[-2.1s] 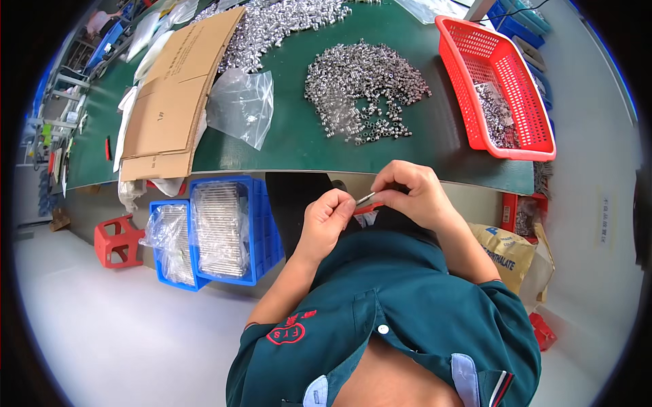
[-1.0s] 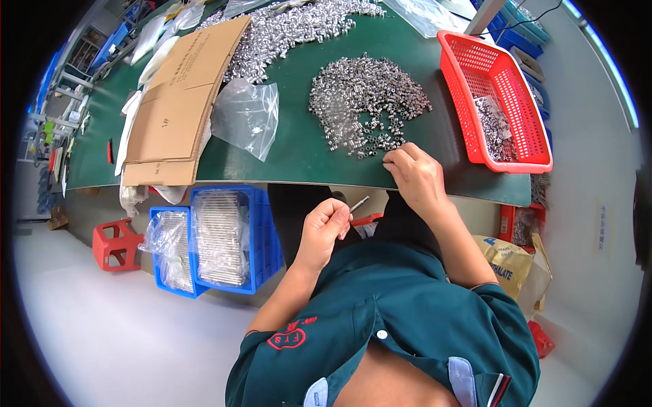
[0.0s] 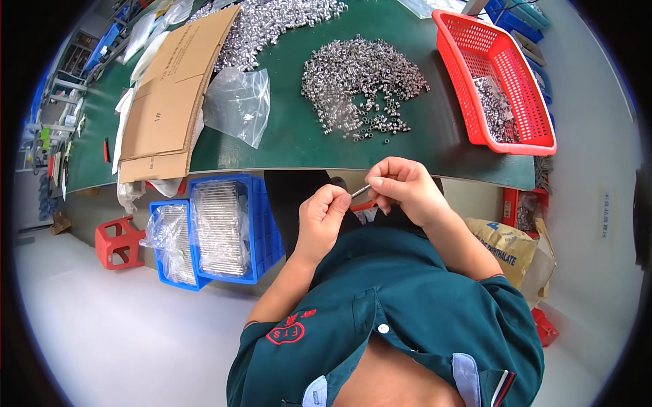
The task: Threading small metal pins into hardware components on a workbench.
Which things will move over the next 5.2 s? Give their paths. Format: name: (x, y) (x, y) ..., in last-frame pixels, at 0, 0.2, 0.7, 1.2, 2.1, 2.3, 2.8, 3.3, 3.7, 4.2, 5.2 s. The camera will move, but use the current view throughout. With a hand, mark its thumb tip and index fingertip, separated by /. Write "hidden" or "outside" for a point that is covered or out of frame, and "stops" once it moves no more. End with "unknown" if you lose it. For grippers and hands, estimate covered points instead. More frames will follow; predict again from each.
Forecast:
thin metal pin: (360, 191) (361, 188) (358, 188) (355, 185) (366, 190) (375, 190) (473, 113) (459, 92) (345, 138) (342, 180) (360, 185)
left hand: (348, 196)/(347, 204) (347, 193)/(349, 202) (343, 191)/(347, 203) (340, 191)/(343, 201) (352, 194)/(351, 205) (362, 188)/(361, 201) (464, 103)/(455, 120) (446, 84)/(439, 101) (336, 153)/(345, 159) (335, 190)/(341, 195) (351, 194)/(354, 197)
right hand: (374, 178)/(371, 182) (374, 179)/(370, 180) (376, 183)/(373, 174) (389, 149)/(389, 142) (385, 186)/(387, 179) (394, 186)/(398, 179) (475, 127)/(479, 109) (515, 106)/(520, 93) (417, 150)/(419, 138) (408, 138)/(411, 132) (381, 174)/(382, 168)

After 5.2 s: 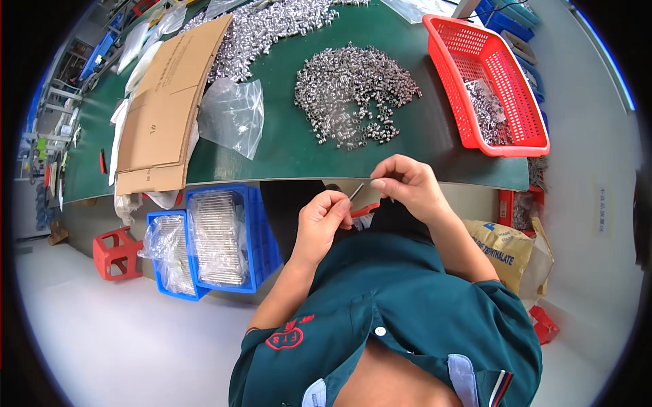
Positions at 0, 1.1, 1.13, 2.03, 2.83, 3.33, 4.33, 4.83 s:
thin metal pin: (356, 192) (356, 197) (356, 197) (360, 206) (360, 208) (360, 208) (361, 209) (355, 204)
left hand: (347, 202)/(350, 205) (342, 204)/(346, 213) (341, 203)/(345, 213) (347, 205)/(348, 216) (345, 207)/(344, 219) stops
right hand: (376, 182)/(377, 176) (388, 154)/(386, 146) (387, 153)/(386, 145) (379, 199)/(378, 193) (378, 202)/(377, 196) (377, 204)/(377, 197) (383, 194)/(383, 190) (379, 187)/(368, 190)

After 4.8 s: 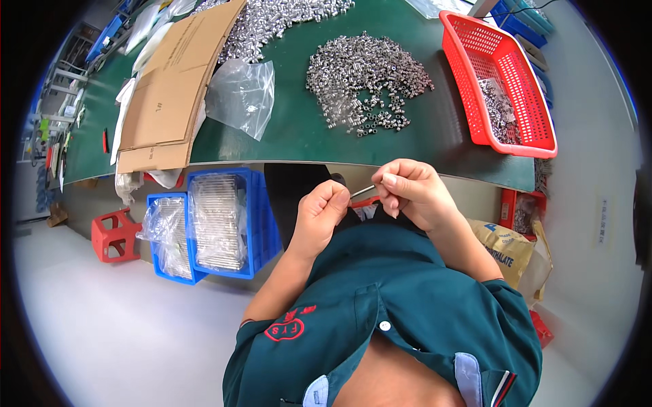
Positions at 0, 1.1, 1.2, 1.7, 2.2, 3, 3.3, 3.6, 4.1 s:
right hand: (388, 175)/(376, 177) (377, 177)/(372, 174) (375, 181)/(375, 175) (367, 195)/(363, 183) (381, 139)/(378, 129) (391, 160)/(389, 153) (377, 180)/(373, 173) (375, 182)/(374, 177) (371, 183)/(375, 180)

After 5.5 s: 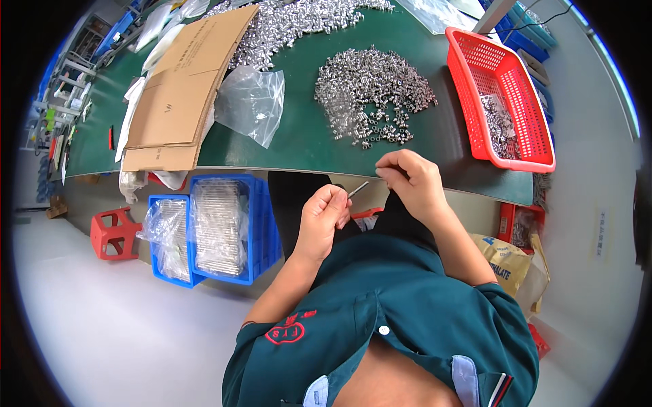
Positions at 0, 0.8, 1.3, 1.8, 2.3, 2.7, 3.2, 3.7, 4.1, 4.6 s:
thin metal pin: (358, 189) (363, 201) (360, 206) (358, 197) (368, 203) (351, 191) (351, 192) (354, 193) (355, 191) (360, 195)
small metal ring: (378, 170) (373, 196) (371, 202) (368, 193) hidden hidden hidden hidden hidden hidden
right hand: (385, 171)/(383, 162) (380, 193)/(378, 189) (378, 196)/(378, 195) (373, 196)/(375, 186) (372, 213)/(365, 198) (380, 158)/(377, 146) (380, 155)/(380, 149) (387, 155)/(388, 150) (380, 173)/(380, 168) (376, 189)/(376, 182)

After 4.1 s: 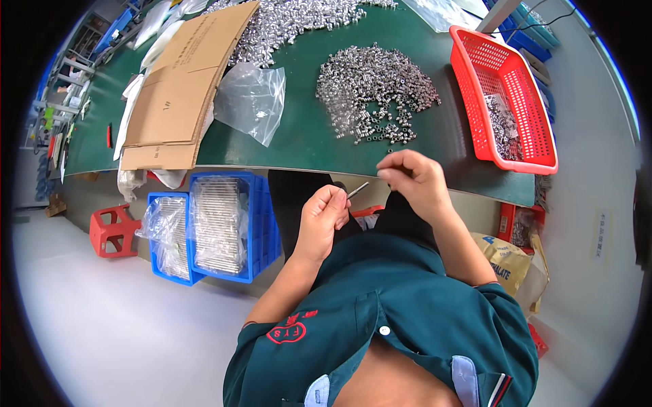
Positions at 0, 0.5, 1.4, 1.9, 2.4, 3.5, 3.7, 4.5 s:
small metal ring: hidden (391, 152) (391, 152) (391, 152) (391, 152) (391, 152) (390, 151) (372, 193)
right hand: (383, 173)/(383, 167) (378, 189)/(379, 182) (398, 159)/(402, 151) (388, 181)/(388, 185) (382, 187)/(380, 190) (402, 161)/(401, 151) (397, 157)/(396, 149) (376, 193)/(375, 187)

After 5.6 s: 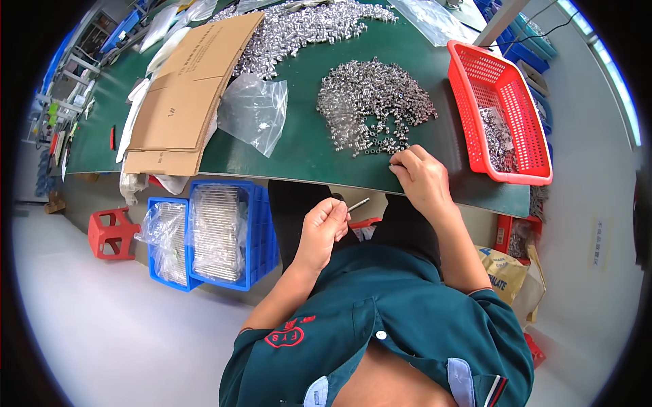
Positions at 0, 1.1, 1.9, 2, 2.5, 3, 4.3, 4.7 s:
thin metal pin: (358, 205) (359, 206) (386, 192) (424, 174) (492, 140) (362, 157) (346, 201) (348, 203)
left hand: (343, 204)/(345, 218) (345, 204)/(347, 217) (370, 188)/(367, 204) (408, 165)/(403, 181) (484, 129)/(471, 143) (351, 168)/(354, 176) (338, 211)/(342, 217) (338, 211)/(344, 217)
right hand: (397, 167)/(399, 163) (376, 196)/(373, 198) (400, 202)/(400, 180) (432, 186)/(433, 162) (507, 147)/(511, 136) (430, 181)/(434, 171) (393, 175)/(393, 165) (393, 175)/(392, 168)

